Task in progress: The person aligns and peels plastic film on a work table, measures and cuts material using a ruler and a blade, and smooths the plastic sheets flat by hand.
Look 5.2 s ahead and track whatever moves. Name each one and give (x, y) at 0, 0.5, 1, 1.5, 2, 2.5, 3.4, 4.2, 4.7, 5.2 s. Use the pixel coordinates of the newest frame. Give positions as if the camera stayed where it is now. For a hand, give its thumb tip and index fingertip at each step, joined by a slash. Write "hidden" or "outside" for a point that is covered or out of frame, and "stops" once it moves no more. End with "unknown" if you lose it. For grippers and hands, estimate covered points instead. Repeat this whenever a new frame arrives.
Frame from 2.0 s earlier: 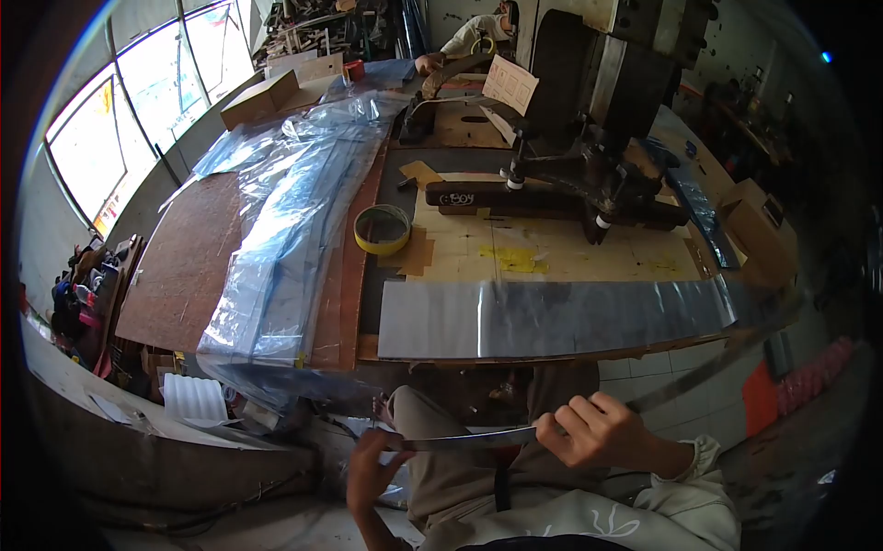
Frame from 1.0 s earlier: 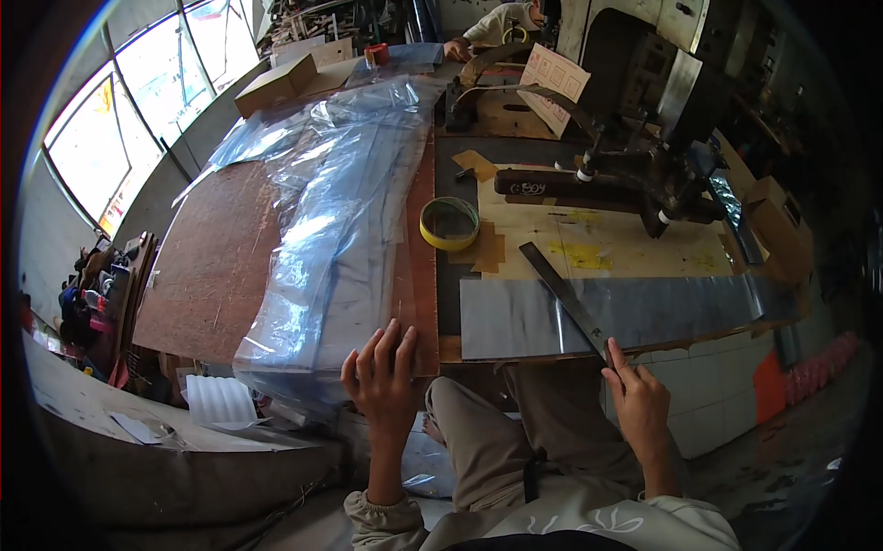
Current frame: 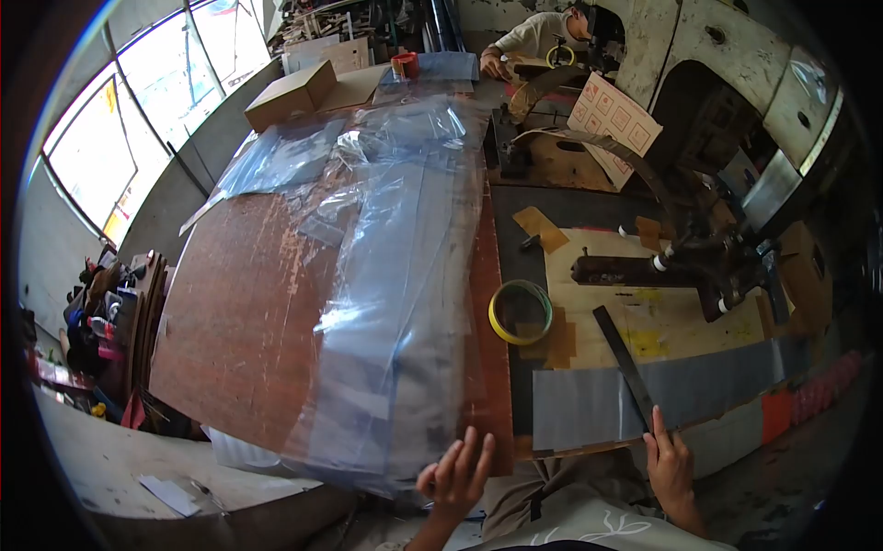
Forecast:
long steel ruler: (635, 383) (623, 387) (621, 385) (622, 387) (620, 394) (621, 393) (618, 402) stops
small black block: hidden hidden (665, 266) (665, 266) hidden hidden (624, 259) (625, 267) stops
left hand: (473, 455)/(484, 436) (472, 477)/(481, 446) (488, 275)/(490, 254) (629, 244)/(641, 238) (653, 279)/(669, 264) (649, 267)/(659, 258) (618, 266)/(632, 254) stops
right hand: (643, 439)/(656, 408) (626, 456)/(645, 417) (622, 456)/(641, 421) (619, 443)/(639, 408) (620, 445)/(637, 414) (618, 445)/(636, 412) stops

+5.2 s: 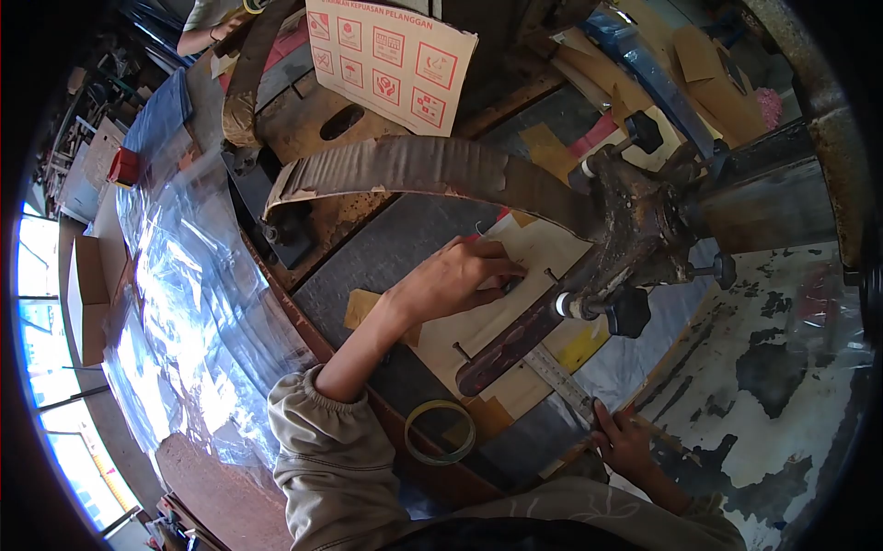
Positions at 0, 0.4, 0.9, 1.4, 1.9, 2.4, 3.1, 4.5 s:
left hand: (500, 292)/(524, 271) (499, 292)/(524, 271) (499, 293)/(525, 271) (501, 296)/(525, 266) (501, 293)/(512, 284) (564, 230)/(572, 208) (566, 232)/(574, 217) (565, 228)/(565, 221)

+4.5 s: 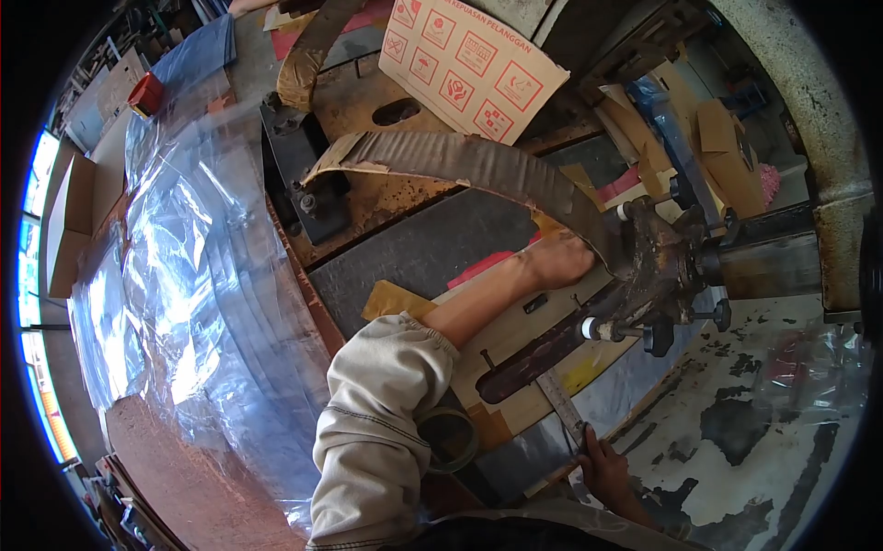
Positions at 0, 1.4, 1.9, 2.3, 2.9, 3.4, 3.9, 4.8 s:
long steel ruler: (566, 410) (564, 406) (565, 406) (589, 386) stops
small black block: hidden hidden (576, 250) (525, 234) (511, 252) (510, 253) (511, 253) (524, 261)
left hand: (581, 262)/(581, 257) (577, 251)/(582, 242) (560, 255)/(574, 236) (512, 249)/(524, 223) (505, 266)/(526, 231) (504, 269)/(530, 235) (504, 268)/(529, 234) (506, 272)/(529, 246)
right hand: (577, 462)/(586, 428) (576, 459)/(588, 426) (579, 458)/(588, 427) (602, 436)/(609, 410) (599, 425)/(605, 399) stops

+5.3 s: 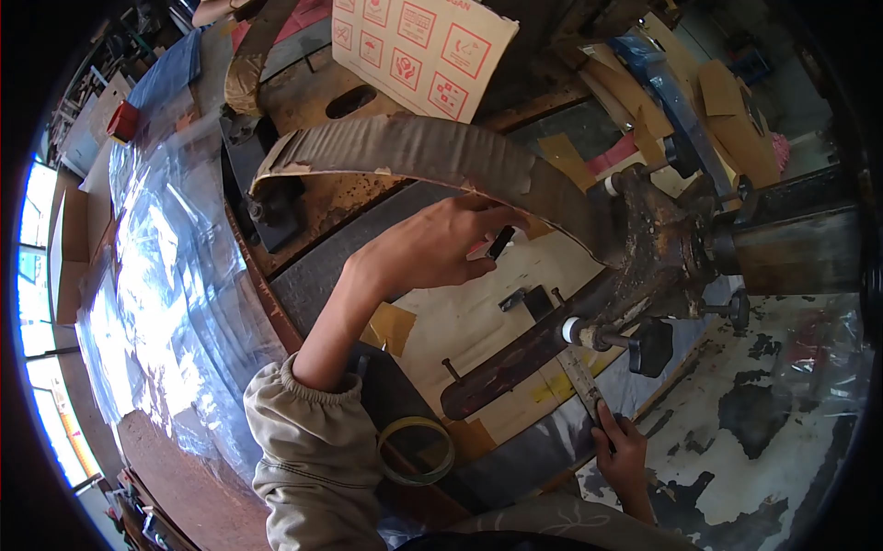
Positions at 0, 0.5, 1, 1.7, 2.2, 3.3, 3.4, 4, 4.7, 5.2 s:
small black block: (501, 242) (533, 232) (562, 252) (546, 258) (554, 257) (550, 269) (550, 269) (551, 271) stops
left hand: (486, 264)/(514, 231) (526, 245)/(548, 216) (535, 265)/(546, 255) (534, 285)/(543, 256) (529, 271)/(561, 248) (530, 285)/(564, 260) (530, 285)/(564, 260) (532, 287)/(565, 260) (540, 278)/(556, 260) (541, 281)/(556, 268)

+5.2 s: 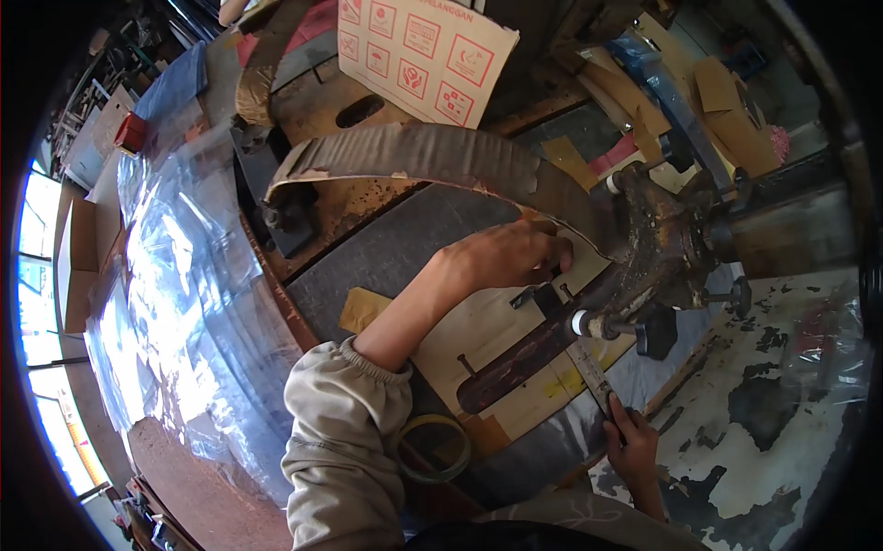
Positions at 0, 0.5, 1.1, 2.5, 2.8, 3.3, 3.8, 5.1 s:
long steel ruler: (595, 377) (589, 358) (484, 371) (232, 503) stops
small clear plastic film piece: hidden hidden hidden (573, 431) (569, 474) (577, 443) (578, 428) (728, 362)
left hand: (550, 278)/(563, 265) (479, 309)/(484, 278) outside/(528, 513) outside/(446, 550) (556, 506)/(554, 503) (544, 493)/(553, 491) (547, 492)/(547, 486) (537, 491)/(515, 484)
right hand: (604, 426)/(611, 396) (611, 446)/(622, 419) outside/(539, 542) (576, 435)/(576, 434) (587, 429)/(585, 433) (591, 424)/(591, 430) (590, 423)/(593, 428) (756, 344)/(754, 344)

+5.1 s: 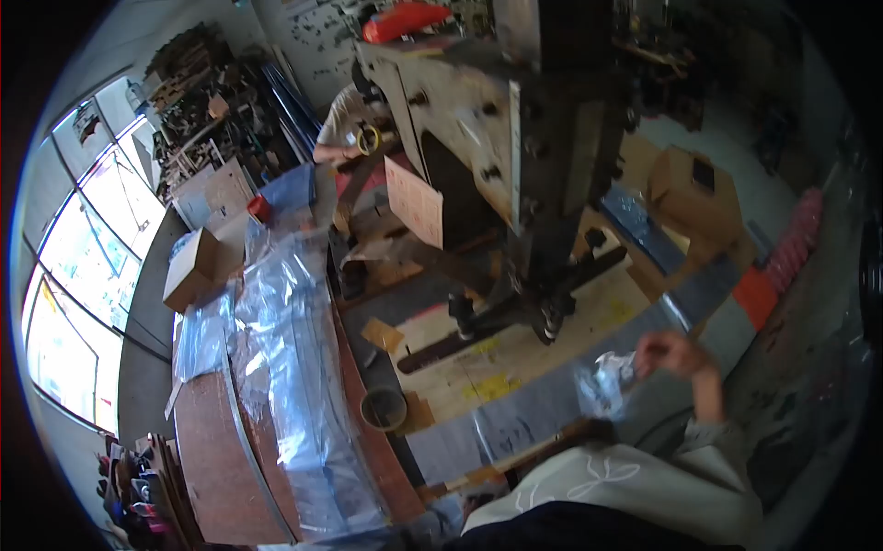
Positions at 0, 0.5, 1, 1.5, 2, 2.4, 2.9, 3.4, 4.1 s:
small clear plastic film piece: (611, 377) (606, 404) (601, 427) (595, 449) (621, 452) (592, 404) (545, 384) (540, 373) (521, 358)

